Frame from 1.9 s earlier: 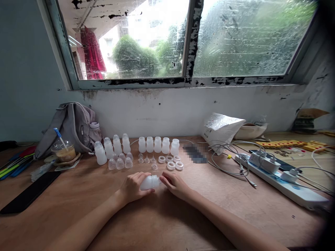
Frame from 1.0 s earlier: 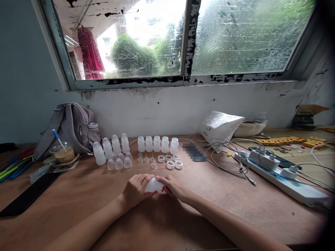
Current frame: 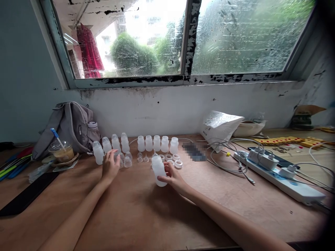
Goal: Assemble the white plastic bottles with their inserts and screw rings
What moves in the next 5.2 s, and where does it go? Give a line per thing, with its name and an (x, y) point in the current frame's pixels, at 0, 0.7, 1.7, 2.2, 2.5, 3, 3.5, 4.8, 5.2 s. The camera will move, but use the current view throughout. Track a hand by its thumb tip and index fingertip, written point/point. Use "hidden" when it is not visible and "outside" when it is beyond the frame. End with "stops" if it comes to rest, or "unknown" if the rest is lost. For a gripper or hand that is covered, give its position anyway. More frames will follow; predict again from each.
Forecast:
white plastic bottle with ring and teat: (159, 172) (157, 172) (159, 179) (160, 175) (157, 165) (135, 141) (134, 143) stops
clear dome cap: (111, 162) (135, 165) (144, 181) (144, 179) (144, 163) (131, 131) hidden (131, 135) (131, 135)
clear silicone teat: (140, 159) (140, 159) (140, 159) (140, 159) (140, 159) (140, 159) (140, 159) (140, 160) (149, 166)
left hand: (119, 156)/(119, 152) (130, 159)/(134, 158) (152, 190)/(147, 179) (152, 186)/(149, 174) (146, 159)/(145, 155) (134, 132)/(134, 129) (134, 134)/(135, 131) (141, 158)/(141, 157) (150, 167)/(152, 168)
right hand: (159, 177)/(161, 167) (160, 174)/(159, 168) (170, 170)/(165, 175) (170, 170)/(165, 175) (168, 163)/(162, 167) (166, 166)/(163, 165) (165, 166)/(163, 167) (171, 167)/(169, 163) (166, 168)/(166, 168)

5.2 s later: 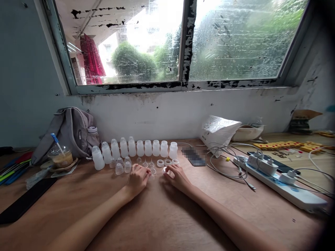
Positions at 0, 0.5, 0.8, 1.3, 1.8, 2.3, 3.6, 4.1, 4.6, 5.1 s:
white plastic bottle: (140, 149) (140, 149) (140, 149) (140, 149) (140, 149) (140, 149) (140, 147) (140, 149) (143, 177) (144, 182)
white screw ring: (167, 172) (154, 184) (155, 187) (154, 185) (158, 182) (159, 183) (155, 171) (155, 173) (155, 174) (153, 179)
clear silicone teat: (148, 172) (145, 172) (153, 187) (153, 185) (158, 181) (159, 180) (158, 172) (159, 173) (159, 175) (156, 179)
left hand: (149, 173)/(151, 174) (145, 171)/(148, 173) (153, 184)/(153, 184) (152, 178)/(153, 181) (153, 181)/(157, 176) (154, 189)/(160, 178) (142, 152)/(145, 148) (143, 147)/(143, 147) (148, 181)/(152, 177) (148, 188)/(147, 176)
right hand: (165, 173)/(166, 173) (154, 189)/(156, 180) (154, 193)/(157, 185) (157, 187)/(155, 182) (161, 180)/(161, 179) (163, 180)/(161, 177) (162, 174)/(162, 180) (162, 174)/(161, 178) (163, 175)/(160, 174) (161, 178)/(158, 176)

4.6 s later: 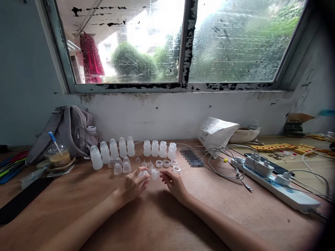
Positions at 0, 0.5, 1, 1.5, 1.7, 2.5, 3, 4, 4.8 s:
white plastic bottle: (142, 177) (143, 183) (142, 184) (142, 185) (143, 186) (143, 188) (144, 189) (150, 187) (159, 180)
white screw ring: (154, 174) (152, 179) (151, 180) (151, 182) (151, 183) (152, 185) (152, 187) (152, 174) (151, 169)
clear silicone teat: (158, 175) (156, 179) (156, 180) (156, 182) (156, 183) (156, 184) (157, 186) (153, 169) (147, 165)
left hand: (147, 181)/(151, 177) (147, 189)/(146, 176) (147, 190)/(147, 177) (147, 192)/(147, 178) (147, 193)/(148, 179) (149, 196)/(149, 181) (149, 197)/(150, 180) (149, 188)/(150, 174) (120, 165)/(119, 162)
right hand: (162, 175)/(159, 174) (159, 178)/(157, 176) (159, 179)/(159, 179) (160, 179)/(159, 182) (160, 179)/(162, 186) (158, 181)/(162, 187) (156, 193)/(154, 181) (152, 197)/(151, 180) (160, 180)/(157, 171)

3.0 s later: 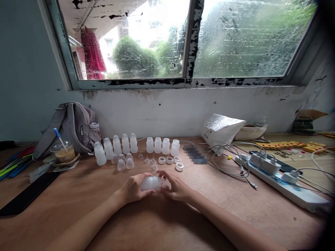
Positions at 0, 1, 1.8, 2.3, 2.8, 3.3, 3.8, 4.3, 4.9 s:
white plastic bottle: (148, 184) (154, 182) (163, 176) (162, 176) (165, 185) (164, 183) (144, 141) (143, 145) (142, 144)
clear dome cap: (121, 165) (121, 165) (124, 160) (142, 170) (145, 185) (147, 183) (136, 129) (139, 132) (141, 136)
white screw ring: (156, 183) (156, 170) (154, 165) (150, 172) (152, 185) (151, 183) (139, 133) (140, 136) (141, 139)
clear silicone teat: (161, 182) (156, 165) (150, 161) (145, 170) (147, 185) hidden hidden hidden hidden
left hand: (153, 193)/(154, 176) (152, 184)/(153, 170) (124, 161)/(122, 158) (139, 168)/(141, 164) (148, 186)/(148, 180) (145, 181)/(146, 177) (140, 130)/(138, 126) (143, 135)/(142, 133) (143, 147)/(143, 147)
right hand: (159, 189)/(157, 177) (155, 192)/(154, 176) (163, 176)/(161, 167) (163, 177)/(161, 172) (168, 174)/(165, 180) (168, 175)/(165, 179) (169, 166)/(169, 160) (168, 170)/(166, 161) (171, 168)/(168, 159)

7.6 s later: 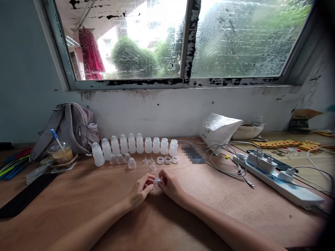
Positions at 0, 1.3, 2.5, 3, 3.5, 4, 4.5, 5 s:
white plastic bottle: (148, 145) (148, 145) (142, 176) (145, 180) (146, 183) (146, 183) (146, 183) (151, 189)
white screw ring: (157, 183) (152, 176) (156, 173) (153, 178) (154, 181) (155, 181) (155, 182) (160, 188)
clear silicone teat: (158, 183) (156, 177) (160, 172) (157, 177) (158, 180) (159, 181) (160, 181) hidden
left hand: (154, 184)/(157, 182) (145, 169)/(149, 164) (148, 183)/(147, 167) (149, 188)/(150, 174) (149, 190)/(151, 175) (151, 190)/(151, 176) (152, 190)/(152, 179) (156, 200)/(155, 181)
right hand: (161, 183)/(160, 180) (159, 178)/(159, 179) (163, 173)/(163, 174) (160, 177)/(160, 177) (161, 176)/(164, 184) (160, 179)/(161, 182) (162, 178)/(166, 186) (159, 181)/(163, 192)

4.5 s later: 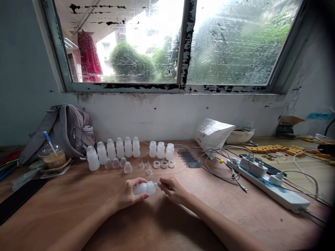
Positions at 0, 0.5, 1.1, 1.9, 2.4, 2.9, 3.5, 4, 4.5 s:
white plastic bottle: (142, 189) (147, 195) (148, 195) (149, 194) (153, 188) (157, 183) (159, 186) (158, 192) (158, 196)
clear dome cap: (108, 164) (108, 164) (108, 164) (108, 164) (108, 164) (106, 164) (133, 173) (138, 186) (140, 192)
white screw ring: (151, 188) (156, 194) (156, 195) (155, 183) (154, 176) (154, 169) (148, 177) (145, 187) (144, 194)
clear silicone teat: (156, 186) hidden hidden hidden (154, 172) (153, 163) (143, 174) (140, 186) (140, 192)
left hand: (148, 196)/(148, 184) (152, 207)/(151, 187) (152, 205)/(152, 187) (154, 203)/(148, 187) (149, 191)/(153, 175) (109, 164)/(108, 159) (130, 171)/(129, 169) (137, 182)/(139, 182) (138, 187)/(139, 187)
right hand: (158, 183)/(162, 191) (155, 187)/(158, 198) (153, 187)/(162, 202) (152, 187)/(161, 198) (152, 191)/(151, 177) (157, 180)/(155, 174) (155, 185)/(153, 175) (154, 197)/(149, 183) (153, 204)/(149, 189)

